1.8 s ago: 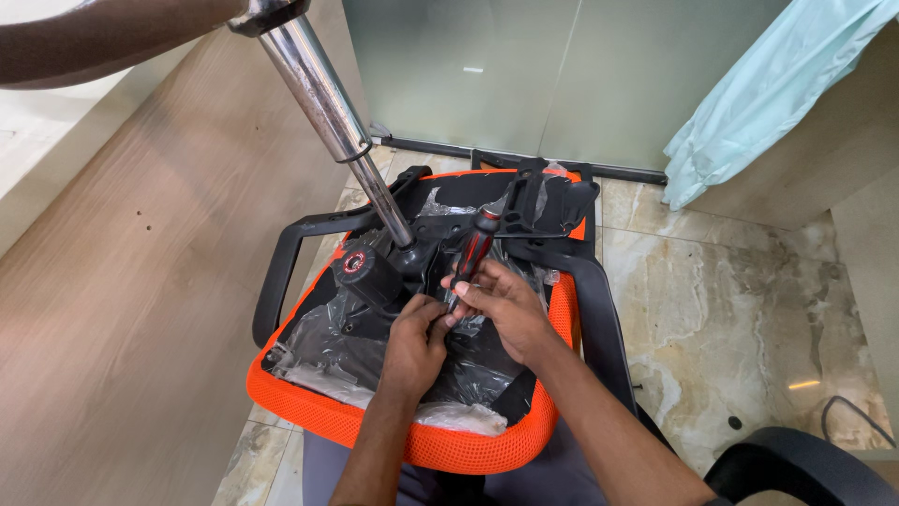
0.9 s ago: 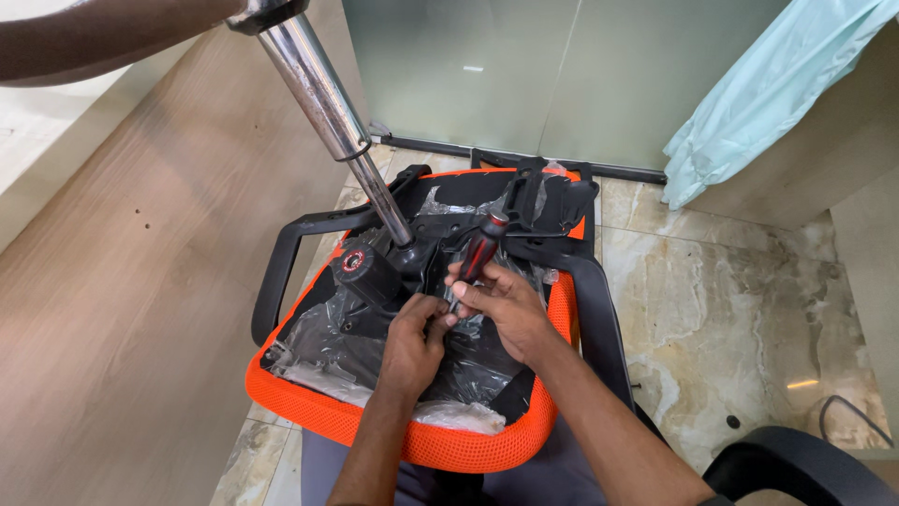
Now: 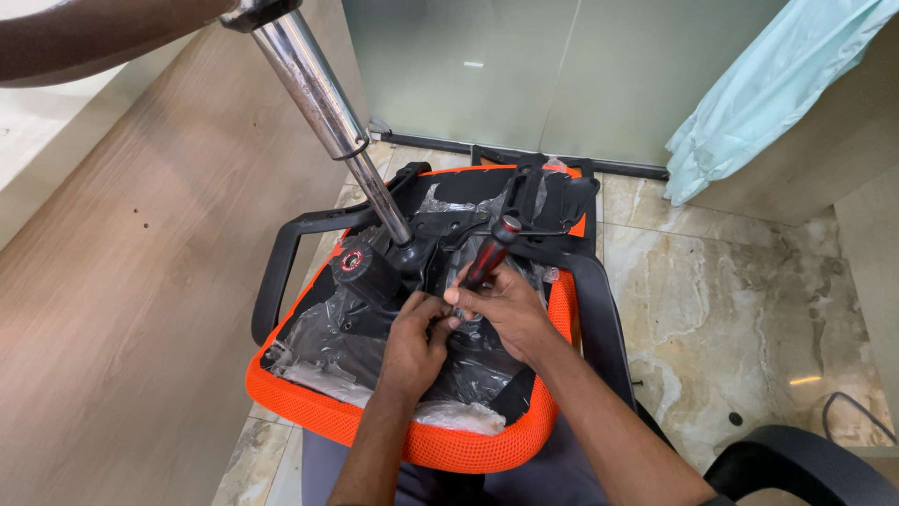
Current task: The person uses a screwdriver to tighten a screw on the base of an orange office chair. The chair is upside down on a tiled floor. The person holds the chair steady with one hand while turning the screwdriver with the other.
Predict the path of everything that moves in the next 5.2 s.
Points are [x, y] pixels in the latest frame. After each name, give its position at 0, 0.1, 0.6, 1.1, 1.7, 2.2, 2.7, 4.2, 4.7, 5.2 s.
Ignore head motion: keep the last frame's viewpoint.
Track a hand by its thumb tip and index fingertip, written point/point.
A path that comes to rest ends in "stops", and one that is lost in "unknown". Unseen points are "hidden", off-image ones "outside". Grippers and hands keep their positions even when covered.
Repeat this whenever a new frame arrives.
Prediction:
red and black screwdriver: [483, 261] [474, 255] [454, 250] [472, 259] [480, 259] [478, 263] [483, 255] [482, 262] [476, 255] [471, 250]

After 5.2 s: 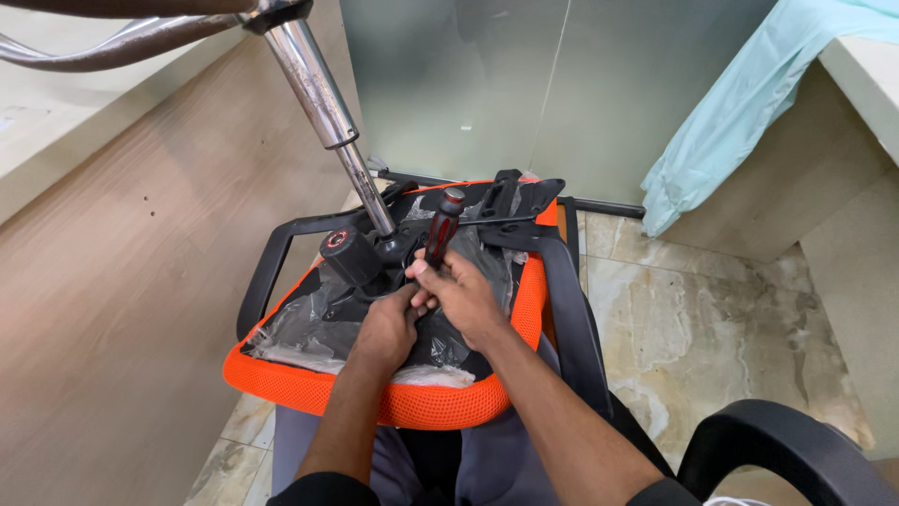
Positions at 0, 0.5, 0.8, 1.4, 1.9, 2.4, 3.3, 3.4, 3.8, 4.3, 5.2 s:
red and black screwdriver: [438, 238] [440, 255] [434, 249] [455, 259] [448, 273] [450, 290] [455, 281] [457, 271] [451, 283] [464, 271] [464, 278]
right hand: [418, 264]/[414, 259] [408, 284]/[418, 270] [424, 280]/[424, 256] [414, 279]/[433, 281] [414, 300]/[426, 292] [416, 310]/[433, 297] [419, 293]/[442, 287] [420, 279]/[440, 283] [418, 300]/[435, 280] [428, 284]/[444, 270] [425, 287]/[439, 270]

